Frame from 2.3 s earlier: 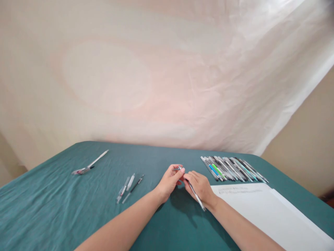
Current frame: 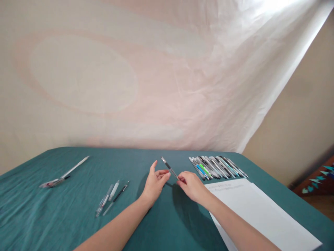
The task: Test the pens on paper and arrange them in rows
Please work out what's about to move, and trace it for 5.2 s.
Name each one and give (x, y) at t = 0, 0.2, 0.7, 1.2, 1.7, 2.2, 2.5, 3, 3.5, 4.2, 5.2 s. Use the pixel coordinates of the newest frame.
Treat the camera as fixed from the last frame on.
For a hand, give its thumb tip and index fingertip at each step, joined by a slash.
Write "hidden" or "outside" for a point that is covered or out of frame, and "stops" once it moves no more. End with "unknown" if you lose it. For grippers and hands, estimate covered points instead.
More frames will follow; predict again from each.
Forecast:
clear pen with black grip: (173, 172) (186, 170) (191, 167) (182, 171) (182, 171) (182, 171) (182, 171) (182, 171) (182, 171) hidden hidden
clear retractable pen barrel: (104, 200) (104, 200) (104, 200) (104, 200) (104, 200) (104, 200) (101, 205) (97, 203) (95, 202) (133, 193) (149, 186)
black ink refill: (117, 197) (117, 197) (117, 197) (117, 197) (117, 197) (117, 197) (117, 197) (109, 200) (112, 199) (166, 191) (174, 176)
frosted pen grip section: (114, 190) (114, 190) (114, 190) (114, 190) (114, 190) (114, 190) (113, 195) (112, 192) (111, 188) (147, 186) (153, 186)
left hand: (169, 174)/(158, 162) (169, 175)/(161, 166) (169, 180)/(166, 171) (168, 185)/(171, 179) (125, 185)/(122, 179) (118, 192)/(105, 195) (118, 197)/(111, 196) (111, 196)/(109, 194) (109, 192)/(108, 192) (145, 187)/(145, 187) (160, 180)/(160, 178)
right hand: (179, 181)/(179, 182) (192, 176)/(191, 171) (198, 174)/(199, 172) (191, 174)/(191, 178) (179, 180)/(183, 184) (157, 190)/(157, 190) (129, 193)/(126, 188) (121, 195)/(120, 188) (123, 195)/(123, 192) (177, 193)/(175, 194) (183, 177)/(183, 179)

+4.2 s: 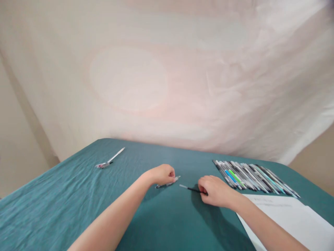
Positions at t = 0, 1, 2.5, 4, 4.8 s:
clear retractable pen barrel: (164, 184) (179, 180) (195, 193) (195, 190) (180, 171)
black ink refill: (193, 189) (202, 176) (204, 179) (201, 176) (188, 162)
frosted pen grip section: (175, 180) (181, 182) hidden hidden (191, 180)
left hand: (174, 181)/(173, 181) (188, 177)/(187, 175) (203, 186)/(202, 188) (201, 181)/(200, 183) (186, 166)/(187, 167)
right hand: (205, 194)/(203, 194) (213, 179)/(213, 180) (216, 170)/(211, 169) (215, 170)/(206, 170) (197, 180)/(194, 181)

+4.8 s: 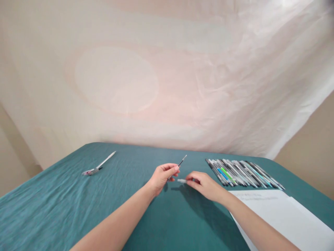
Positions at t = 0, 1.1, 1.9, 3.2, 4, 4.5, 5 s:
clear retractable pen barrel: (172, 173) (176, 181) (180, 183) (183, 182) (186, 187) stops
black ink refill: (181, 164) (189, 175) hidden hidden hidden hidden hidden
frosted pen grip section: (184, 181) (202, 168) (195, 175) (195, 174) (196, 174) (196, 175) (194, 173)
left hand: (178, 168)/(179, 168) (185, 180)/(186, 179) (189, 184)/(188, 181) (189, 180)/(190, 182) (192, 180)/(193, 187) stops
right hand: (189, 182)/(187, 183) (210, 168)/(206, 167) (200, 175)/(198, 172) (197, 178)/(190, 171) (196, 176)/(195, 177) (197, 175)/(194, 177) (196, 176)/(192, 175)

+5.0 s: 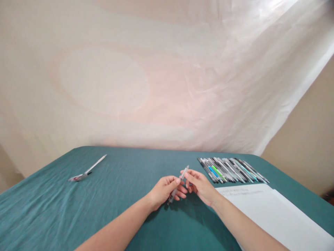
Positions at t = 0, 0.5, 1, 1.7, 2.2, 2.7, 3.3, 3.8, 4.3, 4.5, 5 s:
clear retractable pen barrel: (177, 187) (177, 187) (177, 189) (177, 189) (178, 185) (170, 179) (175, 181) (177, 182) (193, 193) (210, 173) (277, 181)
frosted pen grip section: (184, 173) (184, 173) (185, 177) (184, 177) (184, 178) (165, 164) (170, 167) (172, 167) (188, 173) hidden hidden
left hand: (181, 179)/(184, 186) (181, 180)/(183, 186) (182, 181)/(183, 187) (182, 182)/(182, 186) (184, 186)/(181, 186) (171, 170)/(171, 173) (173, 173)/(175, 173) (175, 174)/(178, 176) (191, 188)/(190, 194) (195, 200)/(195, 200) (217, 234)/(223, 222)
right hand: (187, 175)/(183, 175) (187, 174)/(182, 172) (189, 172)/(185, 173) (190, 171)/(183, 170) (190, 171)/(185, 171) (180, 189)/(180, 170) (179, 200)/(173, 183) (179, 199)/(175, 180) (188, 179)/(182, 173) (201, 169)/(196, 162) (254, 181)/(252, 181)

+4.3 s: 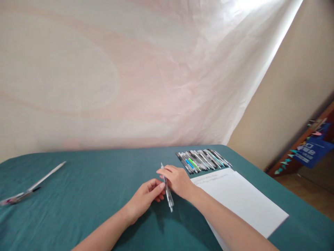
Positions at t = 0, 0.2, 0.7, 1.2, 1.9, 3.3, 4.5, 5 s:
clear retractable pen barrel: (168, 191) (184, 168) (237, 166) (236, 168) (236, 169) (240, 169) (194, 189) (180, 159)
left hand: (165, 186)/(165, 192) (169, 198)/(170, 197) (189, 226)/(195, 212) (205, 219)/(204, 198) (205, 218)/(205, 199) (203, 217)/(204, 199) (199, 218)/(201, 202) (201, 219)/(201, 208)
right hand: (163, 177)/(157, 172) (176, 165)/(171, 159) (221, 169)/(220, 169) (224, 171)/(224, 174) (224, 172)/(224, 175) (225, 171)/(224, 173) (194, 182)/(186, 171) (179, 159)/(177, 150)

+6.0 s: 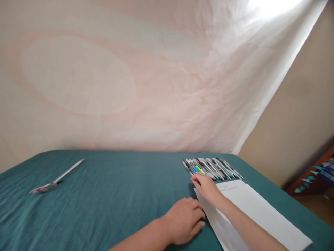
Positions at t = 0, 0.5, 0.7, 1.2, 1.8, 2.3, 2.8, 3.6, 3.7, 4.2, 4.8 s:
bunch of assorted pens: (197, 167) (197, 167) (197, 167) (197, 167) (197, 170) (196, 168) (197, 169) (138, 188) (133, 190) (118, 185) (80, 168)
right hand: (195, 180)/(192, 182) (197, 186)/(192, 187) (197, 186)/(191, 184) (206, 167)/(209, 162) (190, 169)/(201, 158) (190, 170)/(198, 158) (194, 173)/(196, 162) (147, 196)/(148, 173) (145, 196)/(147, 174) (137, 205)/(139, 182) (166, 199)/(165, 184)

